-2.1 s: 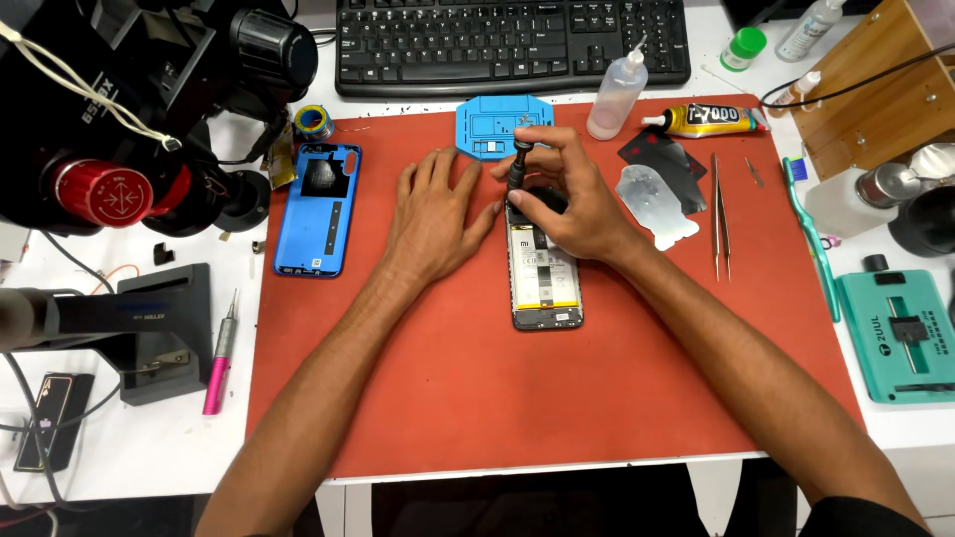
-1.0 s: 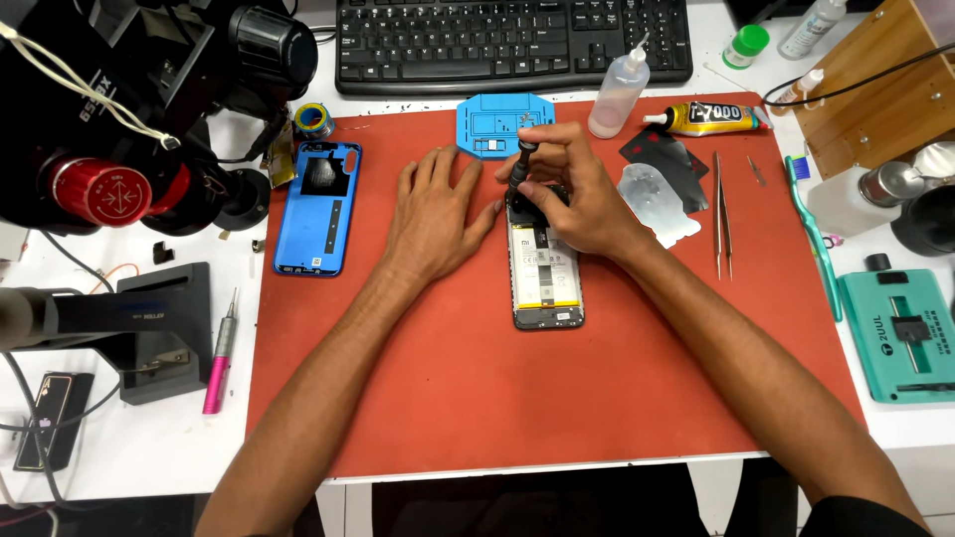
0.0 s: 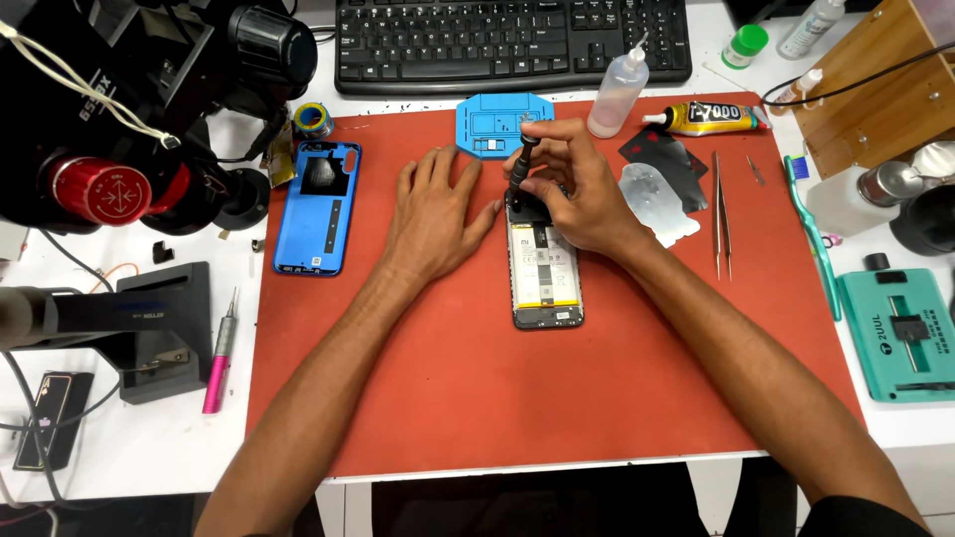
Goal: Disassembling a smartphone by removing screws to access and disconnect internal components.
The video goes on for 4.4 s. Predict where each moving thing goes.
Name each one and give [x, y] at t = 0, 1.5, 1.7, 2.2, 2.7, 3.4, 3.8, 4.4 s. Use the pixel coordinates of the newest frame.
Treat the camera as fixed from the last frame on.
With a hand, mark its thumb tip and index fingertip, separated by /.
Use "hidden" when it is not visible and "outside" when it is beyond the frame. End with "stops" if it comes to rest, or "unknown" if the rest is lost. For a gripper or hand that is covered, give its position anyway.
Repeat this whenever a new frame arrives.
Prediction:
right hand: [523, 179]/[524, 128] [510, 189]/[520, 133] [507, 190]/[521, 137] [516, 176]/[513, 128] [504, 191]/[522, 135] [518, 179]/[518, 128] [505, 191]/[523, 138] [521, 178]/[525, 128]

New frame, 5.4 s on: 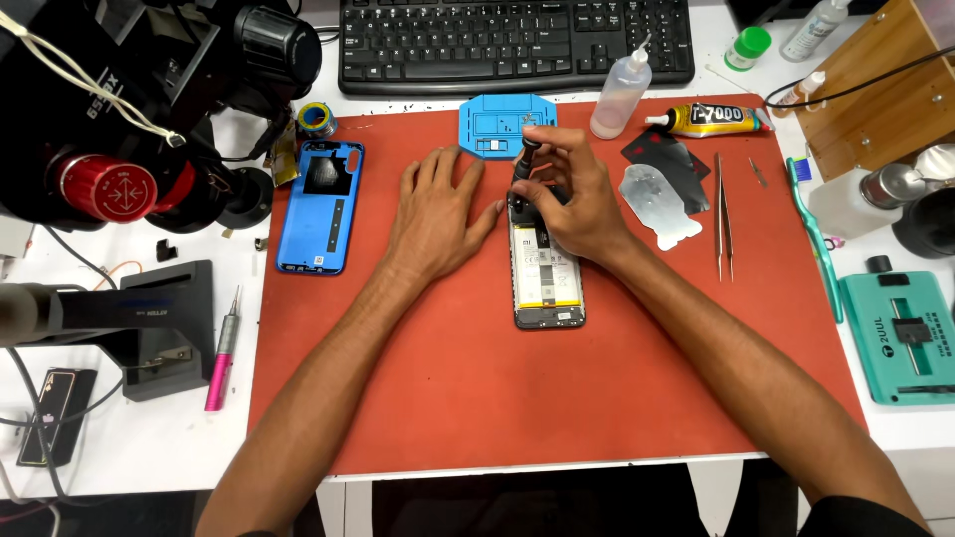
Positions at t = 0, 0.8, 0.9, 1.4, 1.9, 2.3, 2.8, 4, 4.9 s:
right hand: [518, 179]/[532, 126] [507, 195]/[527, 136] [508, 192]/[530, 137] [516, 183]/[525, 132] [511, 189]/[526, 130] [512, 187]/[521, 137] [523, 182]/[521, 131] [522, 176]/[543, 111] [524, 174]/[546, 108]

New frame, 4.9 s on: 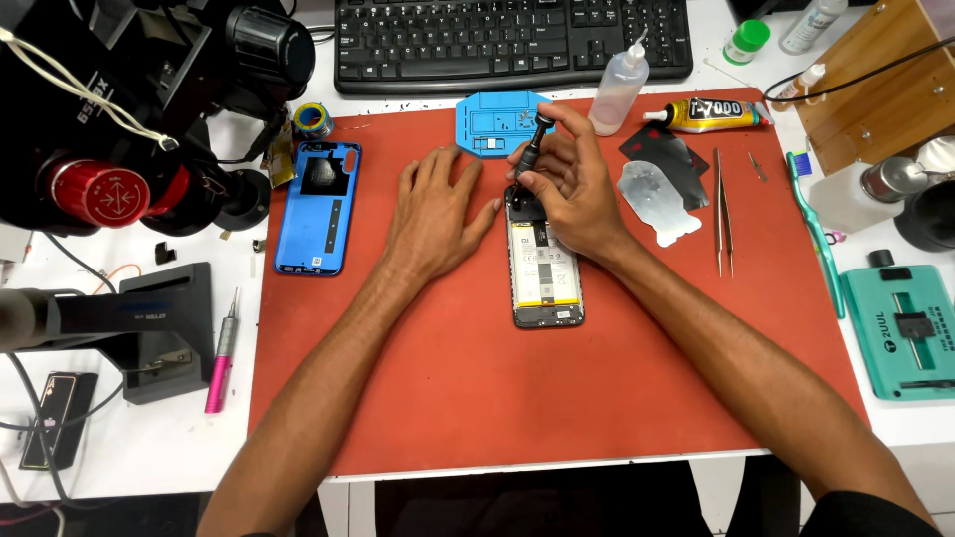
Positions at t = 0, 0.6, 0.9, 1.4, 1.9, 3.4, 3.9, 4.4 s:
black precision screwdriver: [528, 157] [526, 158] [527, 155] [528, 155] [545, 131] [552, 88] [554, 125] [559, 143]
left hand: [495, 204]/[480, 167] [495, 208]/[497, 186] stops
right hand: [522, 173]/[542, 106] [522, 173]/[543, 105] [520, 172]/[541, 108] [519, 172]/[538, 111] [531, 146]/[576, 83] [538, 97]/[554, 70] [541, 142]/[575, 78] [543, 159]/[575, 101]

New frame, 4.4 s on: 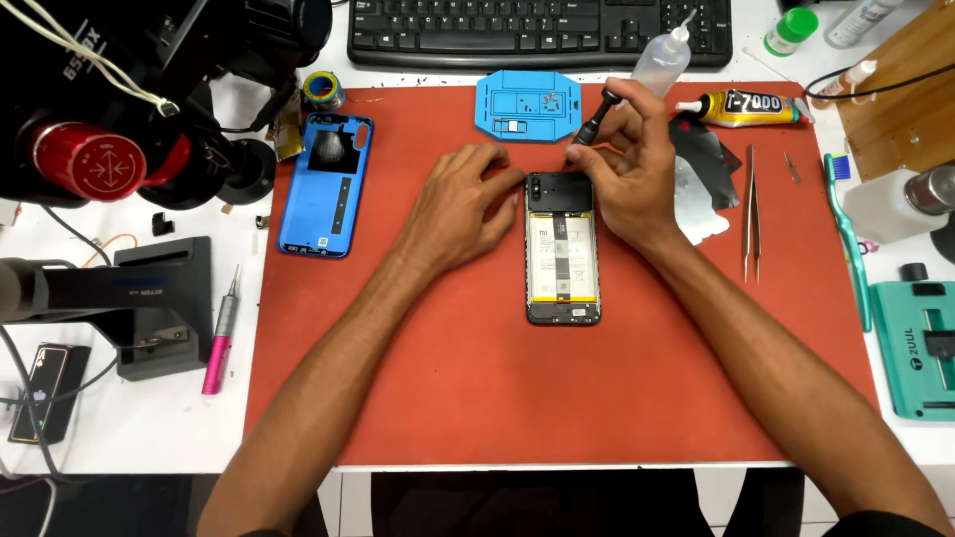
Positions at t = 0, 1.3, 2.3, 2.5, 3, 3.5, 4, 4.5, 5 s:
black precision screwdriver: [588, 131] [536, 172] [539, 173] stops
left hand: [513, 197]/[519, 179] [512, 202]/[516, 180] [512, 203]/[512, 186] [513, 203]/[513, 183] [515, 202]/[517, 181] [511, 202]/[510, 184] [495, 176]/[473, 141] stops
right hand: [569, 148]/[610, 87] [529, 192]/[542, 126] [540, 183]/[543, 127] [533, 197]/[550, 129] [536, 185]/[555, 129] [541, 182]/[546, 131] [533, 192]/[561, 131] [539, 186]/[544, 135] [528, 195]/[558, 131]

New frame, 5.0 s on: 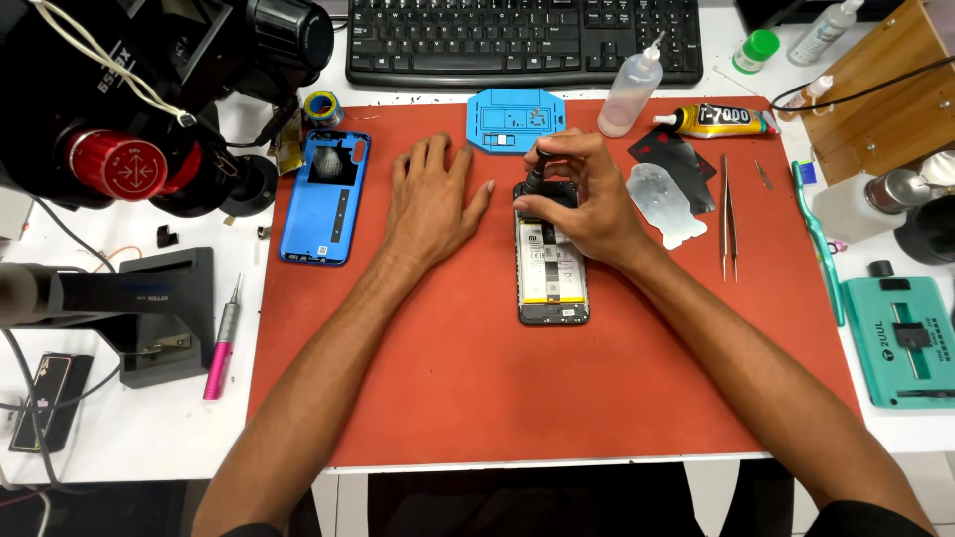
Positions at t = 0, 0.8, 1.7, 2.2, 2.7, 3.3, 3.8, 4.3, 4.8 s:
left hand: [488, 187]/[467, 154] [487, 188]/[467, 160] [497, 193]/[485, 170] stops

